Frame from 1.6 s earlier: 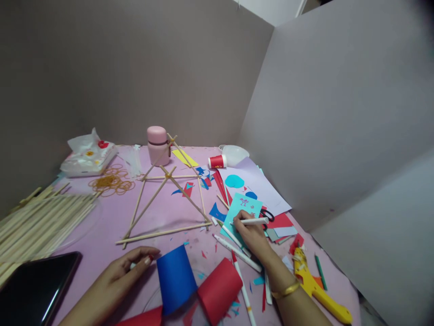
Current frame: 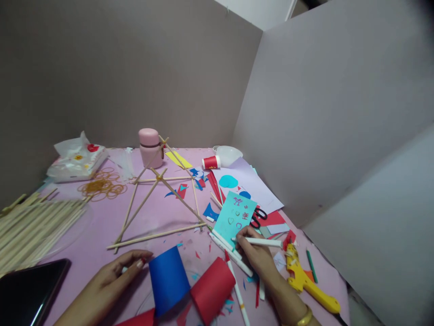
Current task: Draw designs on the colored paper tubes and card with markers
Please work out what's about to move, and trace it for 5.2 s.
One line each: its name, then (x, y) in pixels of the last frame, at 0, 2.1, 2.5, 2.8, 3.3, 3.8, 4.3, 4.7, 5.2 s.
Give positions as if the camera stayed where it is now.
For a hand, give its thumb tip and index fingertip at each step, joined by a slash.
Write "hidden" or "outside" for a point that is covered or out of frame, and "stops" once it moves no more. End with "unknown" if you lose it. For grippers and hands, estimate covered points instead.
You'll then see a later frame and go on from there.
turquoise paper card with doodles: (235, 218) (234, 220) (239, 214) (242, 208) (222, 224) stops
white marker with gray-green tip: (261, 242) (267, 239) (271, 234) (274, 230) (248, 222) (265, 267) (240, 279) (261, 264) (239, 223)
right hand: (238, 236)/(239, 243) (256, 221)/(253, 216) unknown

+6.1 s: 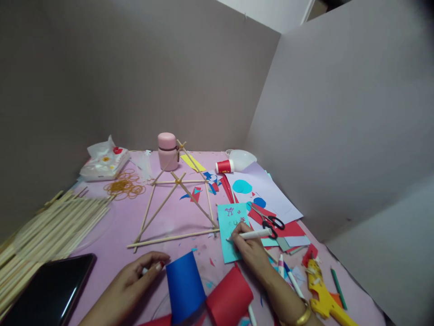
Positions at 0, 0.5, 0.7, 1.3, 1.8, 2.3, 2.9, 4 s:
white marker with gray-green tip: (253, 235) (251, 235) (255, 233) (261, 232) (274, 234) (283, 252) hidden (251, 307)
white marker caps: (145, 271) (146, 270) (145, 270) (145, 269) (145, 271) (143, 276) (146, 283) (147, 280)
left hand: (165, 262)/(171, 261) (166, 263)/(171, 262) (166, 263)/(171, 263) (167, 264)/(171, 263) (167, 263)/(170, 261) (165, 264)/(172, 261) (169, 275)/(178, 268) (170, 275)/(176, 270)
right hand: (235, 234)/(236, 241) (235, 230)/(237, 239) (237, 229)/(238, 238) (241, 226)/(242, 234) (250, 224)/(251, 231) (247, 241)/(251, 248) unknown

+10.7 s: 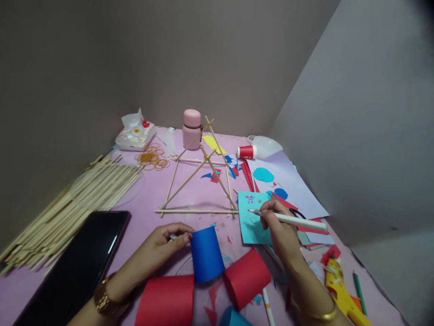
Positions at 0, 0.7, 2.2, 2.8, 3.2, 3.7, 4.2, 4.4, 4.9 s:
white marker with gray-green tip: (290, 219) (305, 216) (295, 270) (286, 255) (290, 250) (297, 225) (271, 228) (303, 246) (286, 312)
white marker with red tip: (267, 303) (267, 303) (267, 303) (267, 303) (267, 303) (267, 303) (267, 303) (267, 303) (271, 273)
right hand: (263, 212)/(265, 217) (275, 207)/(275, 211) (277, 251)/(281, 249) (278, 245)/(278, 240) (276, 241)/(279, 236) (273, 204)/(260, 208) (251, 211)/(243, 216) (273, 225)/(268, 226) (280, 301)/(277, 293)

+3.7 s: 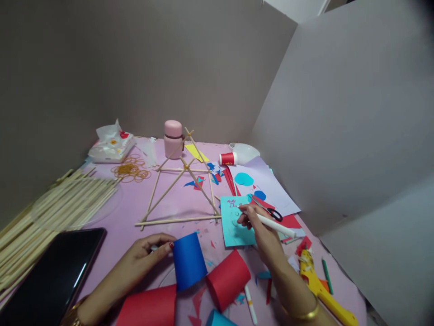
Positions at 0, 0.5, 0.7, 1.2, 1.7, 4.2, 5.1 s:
white marker with gray-green tip: (271, 224) (250, 230) (277, 242) (268, 309) (285, 268) hidden (267, 317)
white marker with red tip: (250, 302) (250, 302) (250, 302) (252, 273) (279, 242) hidden (228, 279)
white marker caps: (155, 248) (155, 249) (156, 248) (156, 247) (157, 246) (143, 309) (140, 287)
left hand: (175, 246)/(178, 246) (175, 246)/(178, 246) (174, 246)/(177, 246) (180, 246)/(177, 243) (179, 241)/(179, 238) (159, 263)/(169, 284) (157, 242)/(162, 266)
right hand: (250, 207)/(240, 212) (232, 216)/(225, 221) (252, 227)/(247, 229) (262, 299)/(259, 293) (279, 251)/(281, 247) unknown

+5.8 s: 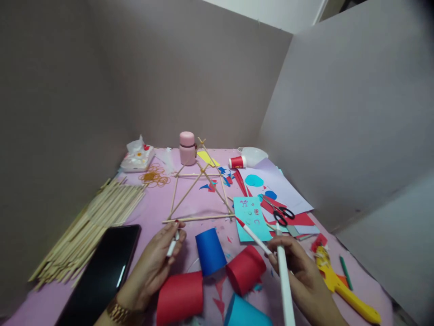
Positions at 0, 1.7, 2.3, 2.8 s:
white marker with gray-green tip: (285, 283) (276, 259) hidden hidden
white marker with red tip: (255, 237) (255, 225) hidden hidden
left hand: (179, 223)/(183, 225) (181, 226)/(182, 225) (177, 224)/(181, 236) (178, 223)/(182, 233)
right hand: (270, 255)/(268, 250) (265, 247)/(267, 236) unknown

